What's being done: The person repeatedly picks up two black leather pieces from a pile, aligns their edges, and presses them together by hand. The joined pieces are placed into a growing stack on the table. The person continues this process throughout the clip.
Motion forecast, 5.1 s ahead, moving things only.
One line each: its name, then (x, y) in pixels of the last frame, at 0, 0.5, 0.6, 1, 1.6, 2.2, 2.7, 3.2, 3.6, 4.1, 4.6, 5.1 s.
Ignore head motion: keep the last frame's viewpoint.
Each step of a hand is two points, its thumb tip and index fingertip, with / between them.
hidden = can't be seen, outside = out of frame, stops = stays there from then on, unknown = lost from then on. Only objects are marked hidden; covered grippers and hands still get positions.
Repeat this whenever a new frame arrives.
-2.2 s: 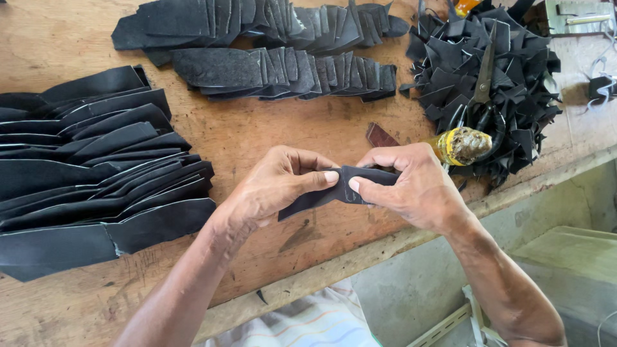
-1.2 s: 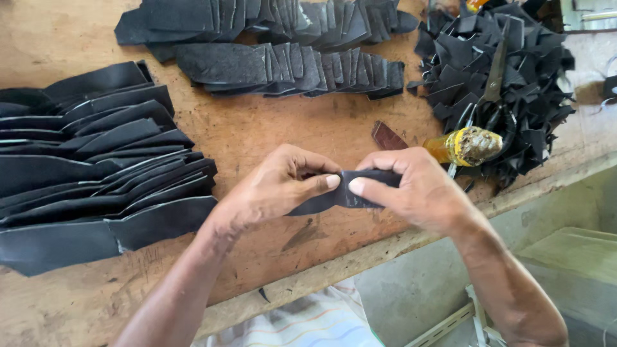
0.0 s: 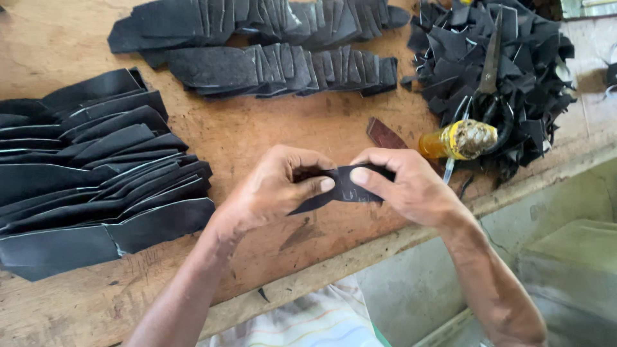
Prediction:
joined black leather strip: (337, 185) (353, 191) (351, 196) (369, 183) (116, 226) (93, 216) stops
notched black leather piece: (169, 20) (169, 20) (169, 20) (169, 20) (169, 20) (169, 20) (209, 19) (214, 32) (301, 120) (307, 184) (301, 188) (306, 193)
short black leather piece: hidden hidden hidden hidden hidden hidden hidden hidden (312, 101) (371, 143) (376, 137) (370, 138)
left hand: (334, 187)/(339, 183) (348, 197)/(346, 193) (346, 202)/(344, 200) (366, 191)/(363, 182) (225, 276)/(218, 267) (106, 193)/(83, 163) (180, 2)/(179, 6) outside (280, 113)/(280, 91) (319, 174)/(323, 171) (314, 177)/(322, 167) (315, 185)/(324, 164)
right hand: (354, 178)/(349, 179) (365, 201)/(374, 173) (359, 204)/(367, 172) (354, 209)/(359, 175) (196, 213)/(177, 206) (205, 81)/(192, 45) (223, 58)/outside (233, 45)/outside (323, 123)/(308, 107) (379, 145)/(371, 142) (362, 140)/(365, 131) (355, 147)/(356, 133)

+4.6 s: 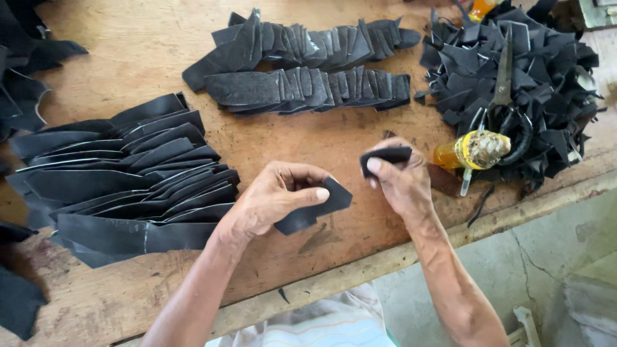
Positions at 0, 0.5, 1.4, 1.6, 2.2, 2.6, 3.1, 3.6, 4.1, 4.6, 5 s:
short black leather piece: (385, 159) (379, 159) (368, 163) (369, 161) (371, 168) (369, 167) (367, 165) (366, 164) (367, 163) stops
right hand: (371, 161)/(374, 153) (364, 168)/(366, 154) (355, 169)/(356, 160) (357, 166)/(355, 157) (359, 179)/(358, 170) (356, 178)/(357, 168) (355, 177)/(355, 168) (354, 176)/(354, 167) (352, 175)/(354, 168) (344, 174)/(346, 171) (345, 175)/(343, 169)

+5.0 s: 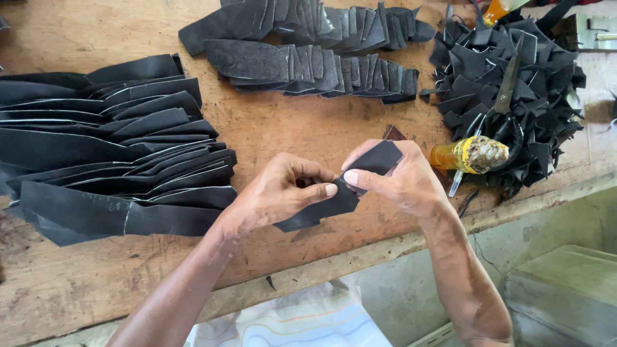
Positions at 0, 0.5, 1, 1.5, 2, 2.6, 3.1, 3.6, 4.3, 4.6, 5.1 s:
notched black leather piece: (318, 205) (315, 206) (318, 204) (316, 205) (342, 207) (370, 202) (366, 201) (368, 203) (371, 202) stops
short black leather piece: (372, 163) (368, 163) (371, 161) (369, 163) (336, 137) (321, 155) (316, 150) (315, 153) stops
left hand: (335, 191)/(342, 187) (330, 187)/(335, 186) (334, 189)/(338, 185) (334, 187)/(337, 184) (331, 173)/(331, 161) (340, 174)/(334, 150) (333, 169)/(330, 150) (336, 168)/(335, 157) (337, 170)/(336, 164) (339, 170)/(339, 163) (336, 166)/(339, 150)
right hand: (351, 176)/(349, 170) (344, 177)/(344, 169) (352, 174)/(349, 165) (345, 177)/(345, 167) (341, 187)/(345, 156) (358, 187)/(355, 171) (354, 180)/(353, 163) (356, 175)/(355, 161) (359, 173)/(355, 162) stops

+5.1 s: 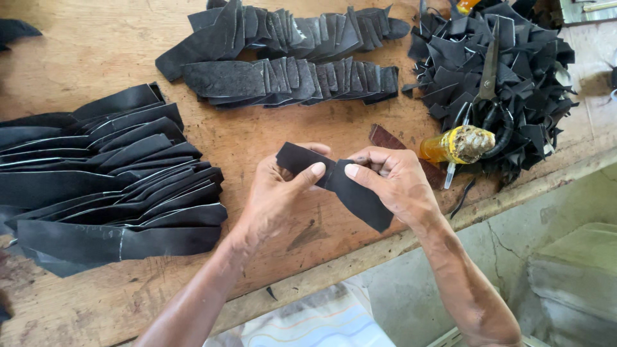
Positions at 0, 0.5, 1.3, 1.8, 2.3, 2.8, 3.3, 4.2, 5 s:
notched black leather piece: (363, 200) (351, 205) (355, 201) (338, 200) (327, 207) (326, 224) (216, 260) (110, 230) (85, 247)
short black leather piece: (302, 162) (301, 167) (303, 159) (295, 154) (324, 143) (327, 157) (217, 269) (152, 212) (181, 217)
long tapered black leather piece: (224, 79) (224, 79) (224, 79) (224, 79) (224, 79) (224, 79) (224, 79) (224, 79) (250, 75)
left hand: (322, 170)/(324, 154) (327, 174)/(325, 162) (323, 175)/(318, 148) (315, 173)/(311, 147) (287, 142)/(319, 147) (324, 183)/(324, 158) (182, 294)/(182, 244) (155, 249)/(133, 200) (245, 87)/(252, 74)
right hand: (349, 171)/(343, 167) (339, 175)/(335, 173) (343, 178)/(340, 165) (350, 172)/(339, 166) (344, 171)/(344, 147) (342, 186)/(339, 153) (262, 250)/(254, 233) (204, 205)/(196, 163) (281, 89)/(273, 61)

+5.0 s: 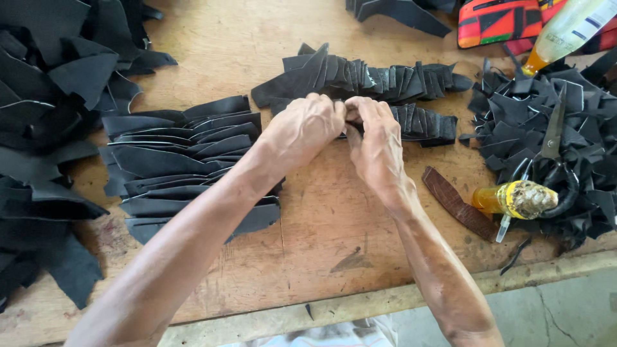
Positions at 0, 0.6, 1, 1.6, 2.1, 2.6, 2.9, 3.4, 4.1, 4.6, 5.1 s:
long tapered black leather piece: (323, 114) (330, 99) (346, 176) (409, 193) (458, 185) (432, 196) (429, 197) (430, 200) (427, 198) stops
short black leather piece: hidden (322, 105) (338, 160) (365, 200) (378, 232) (360, 228) stops
left hand: (316, 122)/(323, 112) (312, 60)/(319, 47) (332, 158)/(326, 135) (355, 179)/(359, 179) (373, 224)/(371, 200) (368, 226)/(383, 216) (373, 228)/(384, 220) (373, 220)/(382, 211) (373, 220)/(384, 210) (372, 219)/(383, 210) (373, 212)/(382, 211)
right hand: (347, 128)/(346, 105) (347, 129)/(344, 110) (372, 181)/(358, 173) (406, 202)/(417, 177) (424, 191)/(422, 186) (412, 212)/(414, 198) (405, 213)/(410, 199) (402, 215)/(410, 204) (399, 212)/(409, 202) (399, 212)/(407, 204) (395, 214)/(402, 202)

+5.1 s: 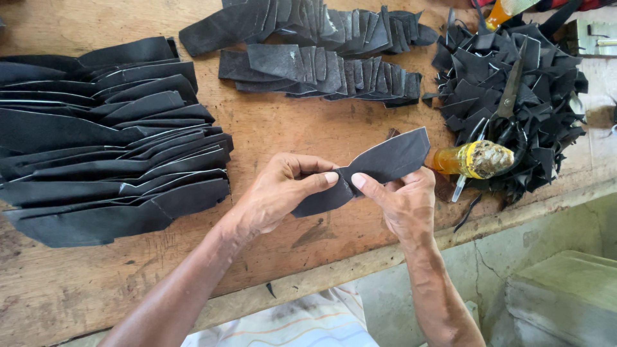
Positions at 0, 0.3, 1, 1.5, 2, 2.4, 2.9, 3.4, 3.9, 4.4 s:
long tapered black leather piece: (389, 159) (389, 160) (385, 156) (396, 151) (395, 148) (382, 149) (315, 148) (308, 149) (304, 147) (302, 145)
short black leather piece: (323, 195) (323, 198) (324, 195) (330, 184) (331, 183) (324, 202) (360, 207) (366, 197) (367, 190) (358, 187)
left hand: (335, 178)/(344, 177) (333, 183)/(342, 185) (336, 184)/(340, 185) (332, 184)/(343, 168) (333, 158)/(345, 160) (339, 181)/(335, 186) (339, 187)/(335, 163) (338, 177)/(332, 164) (337, 172)/(334, 159) (326, 156)/(330, 156)
right hand: (357, 180)/(365, 167) (359, 184)/(363, 170) (352, 178)/(357, 167) (362, 172)/(371, 156) (365, 167)/(369, 155) (354, 176)/(358, 162) (360, 184)/(354, 155) (368, 168)/(355, 163) (386, 144)/(356, 156) (351, 175)/(353, 165)

